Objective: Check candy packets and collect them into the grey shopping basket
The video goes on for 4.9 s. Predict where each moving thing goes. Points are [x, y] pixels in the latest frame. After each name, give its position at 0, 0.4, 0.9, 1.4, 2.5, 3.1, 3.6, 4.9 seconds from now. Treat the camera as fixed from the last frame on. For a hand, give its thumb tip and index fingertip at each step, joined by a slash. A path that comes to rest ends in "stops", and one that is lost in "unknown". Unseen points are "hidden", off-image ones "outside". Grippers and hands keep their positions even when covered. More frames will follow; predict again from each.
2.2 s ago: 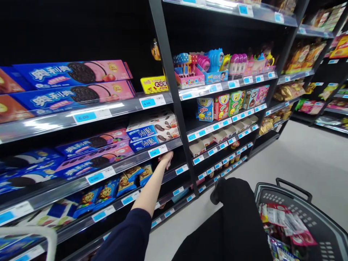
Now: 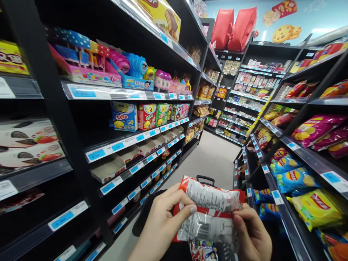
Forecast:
red and white cola candy packet: [209, 212] [212, 211] [211, 198] [208, 199] [207, 198] [208, 188] [202, 196] [216, 217]
left hand: [196, 203]/[192, 216] [189, 199]/[197, 194] [192, 187]/[183, 204] [190, 185]/[188, 199] [190, 187]/[189, 199] [205, 194]/[202, 177] [192, 189]/[203, 188] [201, 198]/[200, 198]
right hand: [236, 215]/[233, 221] [242, 207]/[235, 206] [231, 203]/[230, 209] [230, 202]/[229, 209] [230, 204]/[230, 211] [212, 201]/[208, 209] [224, 202]/[234, 182] [244, 209]/[241, 213]

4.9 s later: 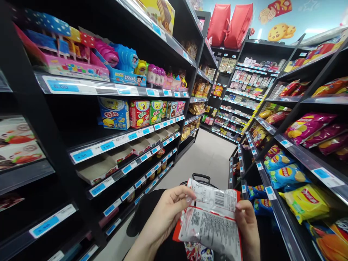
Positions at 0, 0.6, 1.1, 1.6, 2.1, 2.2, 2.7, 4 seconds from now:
red and white cola candy packet: [210, 218] [212, 198] [206, 206] [210, 200] [203, 231] [205, 236] [200, 185] [224, 210]
left hand: [195, 199]/[194, 199] [189, 190]/[184, 206] [193, 195]/[196, 202] [191, 196]/[192, 198] [193, 224]/[199, 198] [197, 247]/[207, 221] [196, 186]/[197, 177] [208, 201]/[195, 190]
right hand: [239, 209]/[236, 212] [230, 202]/[227, 210] [230, 205]/[228, 219] [239, 207]/[228, 203] [227, 212]/[229, 198] [219, 214]/[221, 201] [213, 212]/[219, 189] [245, 212]/[256, 203]

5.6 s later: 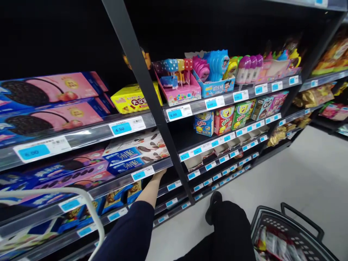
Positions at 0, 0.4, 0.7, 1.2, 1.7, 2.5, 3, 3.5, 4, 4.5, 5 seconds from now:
red and white cola candy packet: hidden hidden [161, 190] [229, 260] outside outside outside outside outside outside outside

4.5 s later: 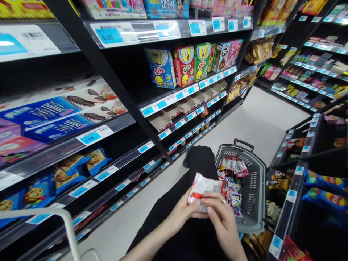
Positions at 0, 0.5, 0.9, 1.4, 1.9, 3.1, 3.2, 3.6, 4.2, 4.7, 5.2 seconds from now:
red and white cola candy packet: [206, 193] [202, 193] [202, 193] [203, 193] [207, 198] [205, 192] [206, 189] [206, 194] [196, 187] [199, 190] [200, 191]
left hand: [204, 203]/[207, 187] [195, 195]/[191, 170] [194, 187]/[194, 191] [197, 183]/[191, 190] [193, 192]/[196, 190] [194, 184]/[189, 192] [191, 183]/[189, 191] [195, 194]/[194, 185] [203, 192]/[203, 186] [186, 186]/[187, 167] [198, 184]/[197, 186]
right hand: [209, 207]/[200, 206] [216, 200]/[216, 189] [218, 191]/[217, 195] [219, 188]/[219, 195] unknown

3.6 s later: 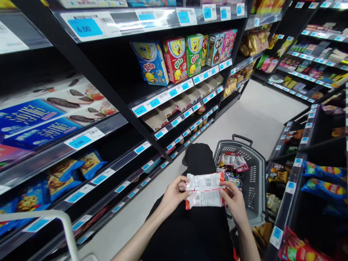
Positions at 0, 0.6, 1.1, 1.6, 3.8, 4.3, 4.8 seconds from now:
red and white cola candy packet: [206, 191] [196, 185] [198, 187] [200, 188] [223, 177] stops
red and white cola candy packet: hidden hidden hidden hidden hidden [116, 135] [180, 178]
left hand: [193, 193]/[192, 184] [201, 191]/[201, 185] [183, 185]/[184, 166] [196, 183]/[195, 185] unknown
right hand: [221, 189]/[219, 185] [212, 188]/[212, 181] [212, 199]/[211, 188] [217, 193]/[213, 197] unknown

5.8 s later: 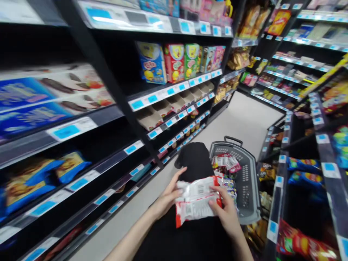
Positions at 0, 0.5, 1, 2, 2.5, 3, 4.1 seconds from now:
red and white cola candy packet: [198, 199] [196, 174] [194, 187] [201, 197] [205, 199] [202, 199] [206, 192]
left hand: [185, 193]/[186, 170] [201, 196]/[199, 187] [189, 199]/[190, 181] [196, 192]/[194, 191] [190, 202]/[196, 190] unknown
right hand: [209, 198]/[209, 187] [211, 196]/[222, 179] [212, 197]/[214, 180] [216, 195]/[217, 200] [224, 206]/[220, 199] [222, 202]/[228, 215] [221, 199]/[230, 177]

